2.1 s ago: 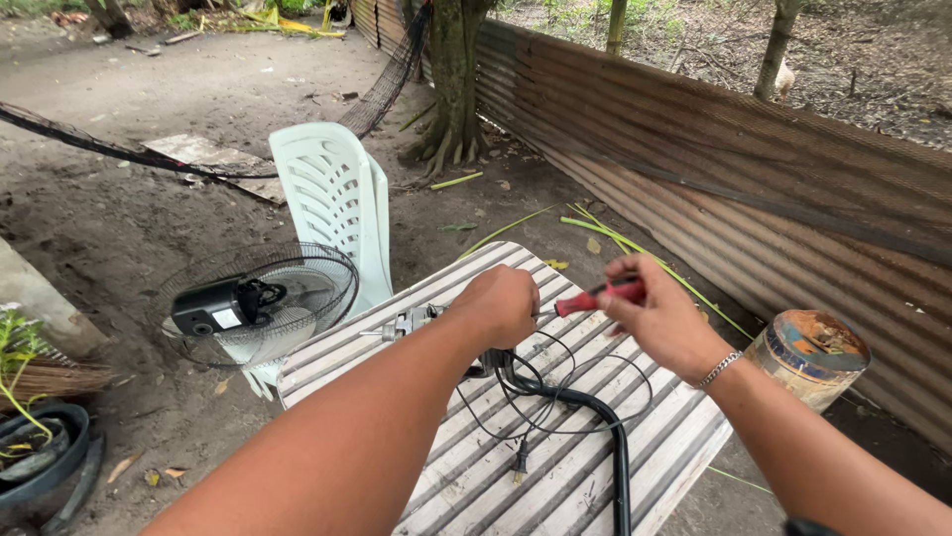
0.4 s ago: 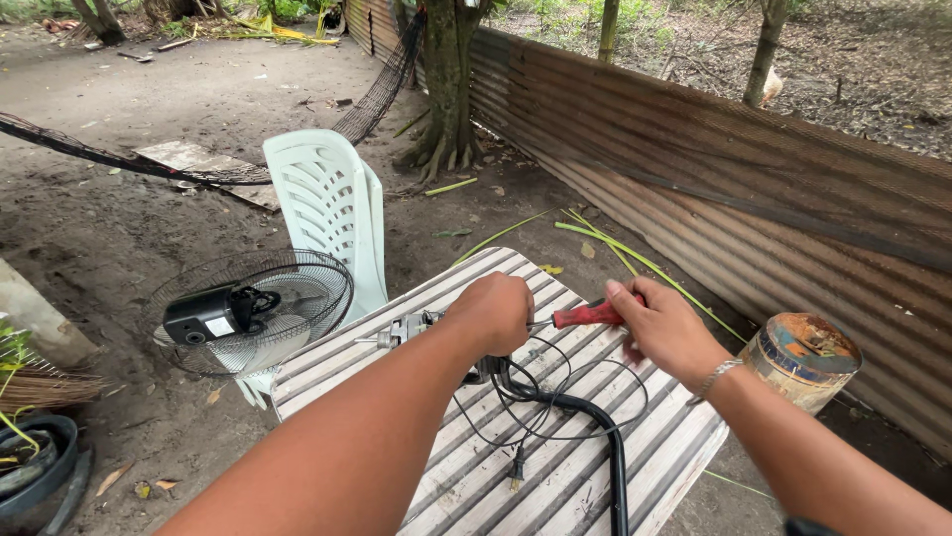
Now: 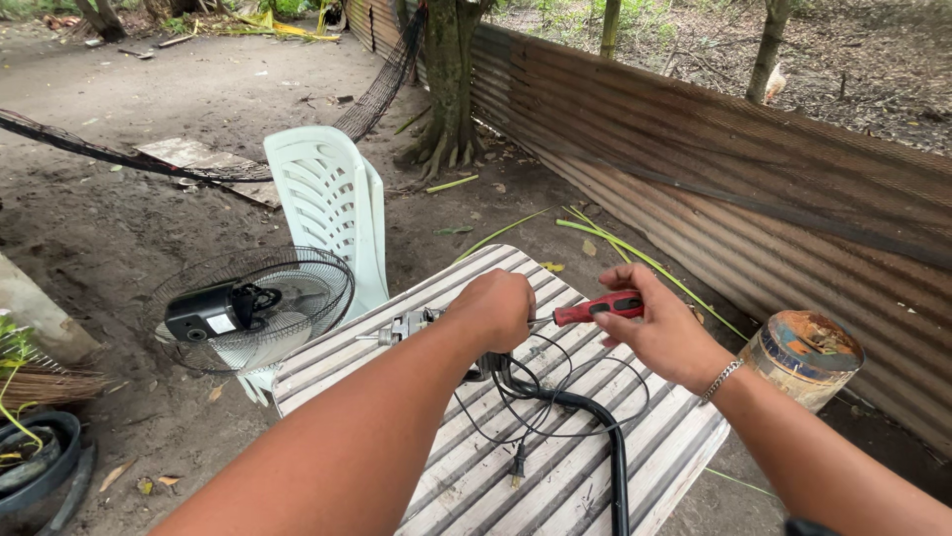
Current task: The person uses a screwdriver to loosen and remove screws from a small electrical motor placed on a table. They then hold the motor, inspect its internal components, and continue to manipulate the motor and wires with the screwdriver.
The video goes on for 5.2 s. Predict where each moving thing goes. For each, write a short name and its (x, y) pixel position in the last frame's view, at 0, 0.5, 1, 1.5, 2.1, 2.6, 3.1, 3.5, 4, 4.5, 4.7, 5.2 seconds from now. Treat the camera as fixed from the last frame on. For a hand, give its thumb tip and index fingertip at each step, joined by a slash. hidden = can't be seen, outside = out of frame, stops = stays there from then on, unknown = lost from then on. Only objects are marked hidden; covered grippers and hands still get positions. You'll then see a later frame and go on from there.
left hand: (509, 328)/(527, 324) (509, 327)/(527, 324) (509, 329)/(527, 326) (510, 328)/(527, 324) (509, 329)/(527, 326) (512, 329)/(529, 326) (529, 336)/(532, 324) (526, 335)/(532, 324) (517, 331)/(531, 323) stops
right hand: (603, 310)/(605, 289) (605, 292)/(609, 304) (606, 294)/(609, 303) (603, 307)/(604, 287) (601, 307)/(612, 293) (606, 290)/(619, 308) (605, 304)/(610, 289) (597, 303)/(604, 290) (602, 300)/(606, 277) (609, 289)/(617, 312) (599, 291)/(604, 285) (600, 302)/(604, 292)

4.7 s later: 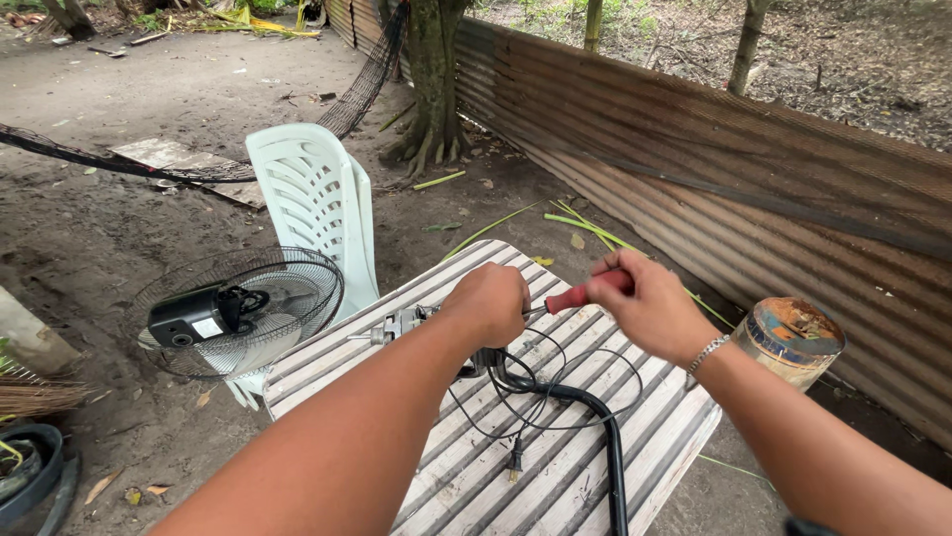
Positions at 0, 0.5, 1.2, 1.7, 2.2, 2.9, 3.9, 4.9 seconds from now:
right hand: (588, 283)/(593, 277) (589, 293)/(593, 284) (587, 295)/(590, 282) (593, 292)/(589, 277) (595, 283)/(597, 285) (576, 266)/(581, 250) (586, 277)/(591, 272) (594, 282)/(607, 300)

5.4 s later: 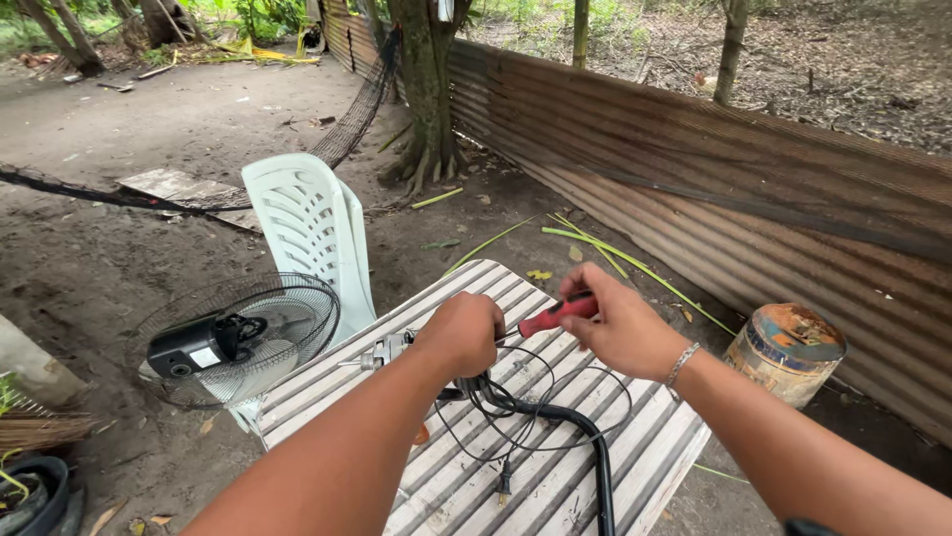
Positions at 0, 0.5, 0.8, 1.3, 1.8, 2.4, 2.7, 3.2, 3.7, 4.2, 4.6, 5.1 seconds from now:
right hand: (555, 316)/(559, 295) (555, 314)/(569, 294) (551, 308)/(566, 290) (567, 303)/(581, 311) (551, 312)/(558, 287) (552, 305)/(560, 293) (556, 308)/(563, 291) (557, 314)/(573, 292) (566, 298)/(581, 307) (548, 304)/(555, 280) (563, 295)/(576, 301) (551, 304)/(558, 287)

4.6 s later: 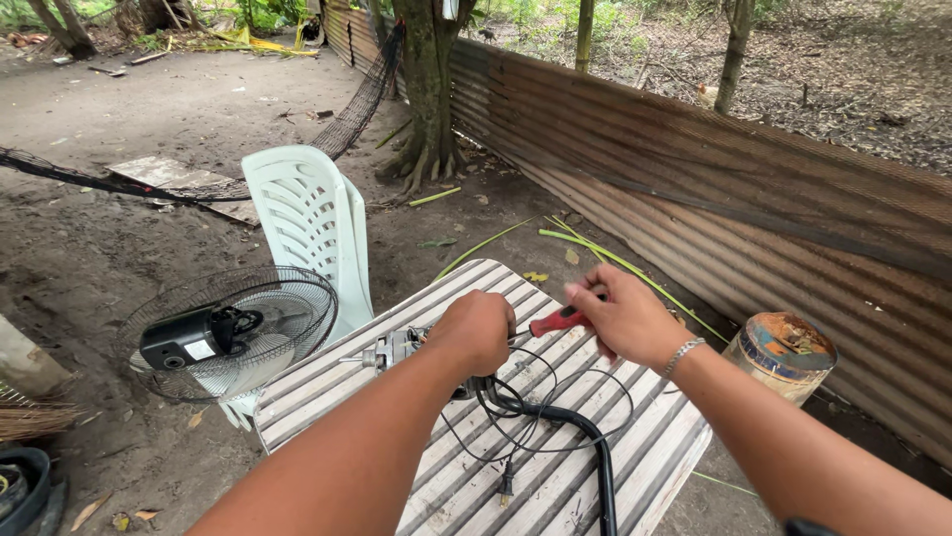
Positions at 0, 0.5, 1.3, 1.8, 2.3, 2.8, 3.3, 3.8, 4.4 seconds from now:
red-handled screwdriver: (558, 320) (557, 315) (558, 317) (560, 307) (552, 310) (557, 303) (554, 309) (554, 310) (540, 345)
left hand: (487, 347)/(508, 342) (486, 347)/(508, 340) (489, 348)/(512, 341) (491, 344)/(511, 338) (489, 342)/(511, 335) (488, 343)/(509, 337) (490, 344)/(511, 337) (492, 348)/(505, 337) (417, 312)/(418, 310)
right hand: (573, 296)/(584, 303) (563, 305)/(569, 288) (575, 296)/(590, 306) (557, 309)/(561, 281) (562, 284)/(578, 283) (559, 302)/(561, 274) (558, 286)/(577, 281) (555, 304)/(563, 295) (555, 314)/(565, 350)

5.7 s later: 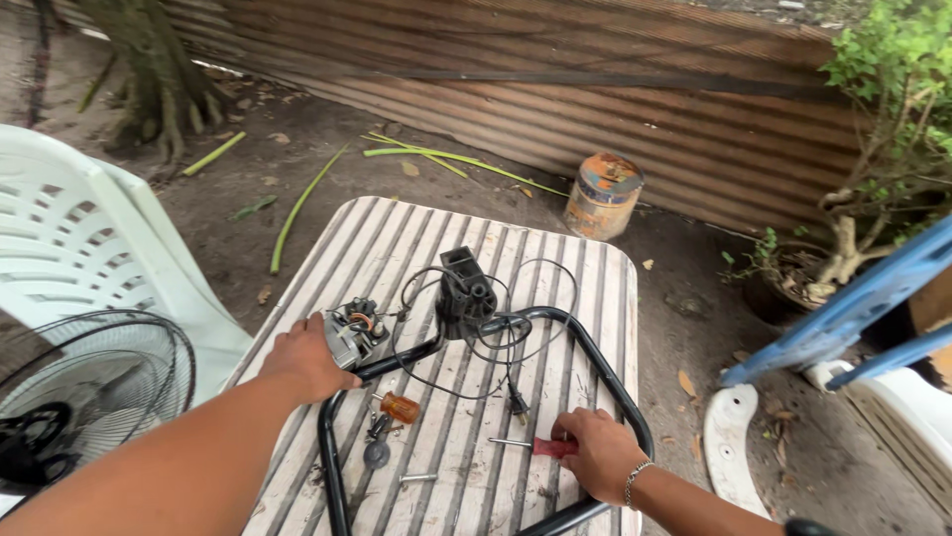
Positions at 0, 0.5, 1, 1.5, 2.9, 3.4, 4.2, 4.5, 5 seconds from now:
silver electric fan motor: (351, 333) (353, 334) (292, 288) (238, 193) (388, 226) (412, 236) (432, 224) (454, 219) (478, 214)
left hand: (359, 386)/(313, 315) (357, 377)/(315, 323) (299, 319)/(244, 291) (243, 200)/(224, 208) (372, 181)/(396, 215) (413, 196)/(422, 232) (467, 187)/(419, 249) (453, 167)/(424, 226) (466, 188)/(433, 242)
right hand: (565, 463)/(560, 445) (562, 482)/(561, 449) (552, 447)/(557, 429) (473, 358)/(475, 358) (494, 349)/(491, 314) (491, 317)/(494, 304) (481, 224)/(455, 179) (505, 203)/(470, 175) (496, 169)/(466, 185)

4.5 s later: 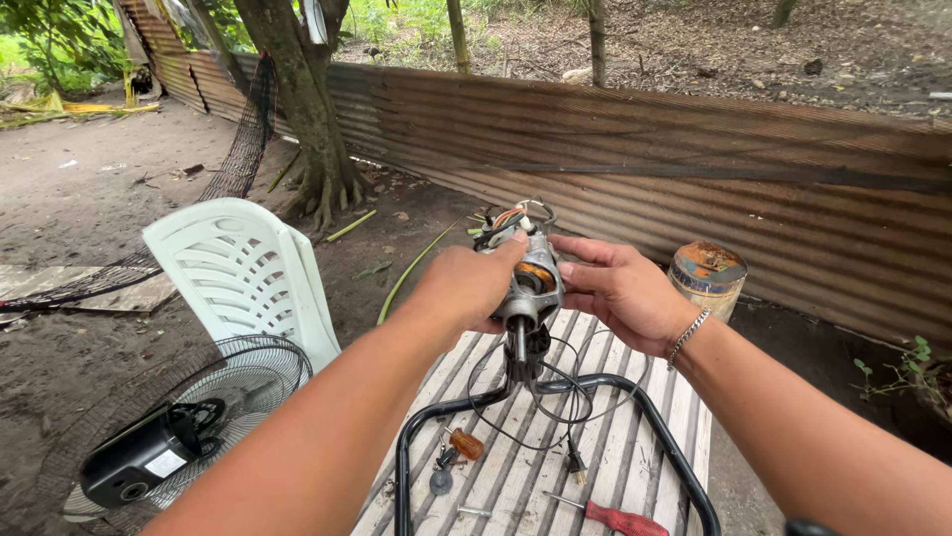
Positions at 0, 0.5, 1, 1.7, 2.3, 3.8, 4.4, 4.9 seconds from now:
left hand: (524, 233)/(500, 278) (533, 250)/(506, 291) (467, 293)/(470, 306) (501, 313)/(511, 307) (501, 310)/(506, 300) (508, 308)/(516, 292) (512, 304)/(523, 290) (517, 308)/(526, 292)
right hand: (565, 265)/(542, 242) (558, 238)/(536, 249) (546, 246)/(536, 258) (532, 235)/(522, 248) (532, 231)/(519, 238) (541, 240)/(525, 252) stops

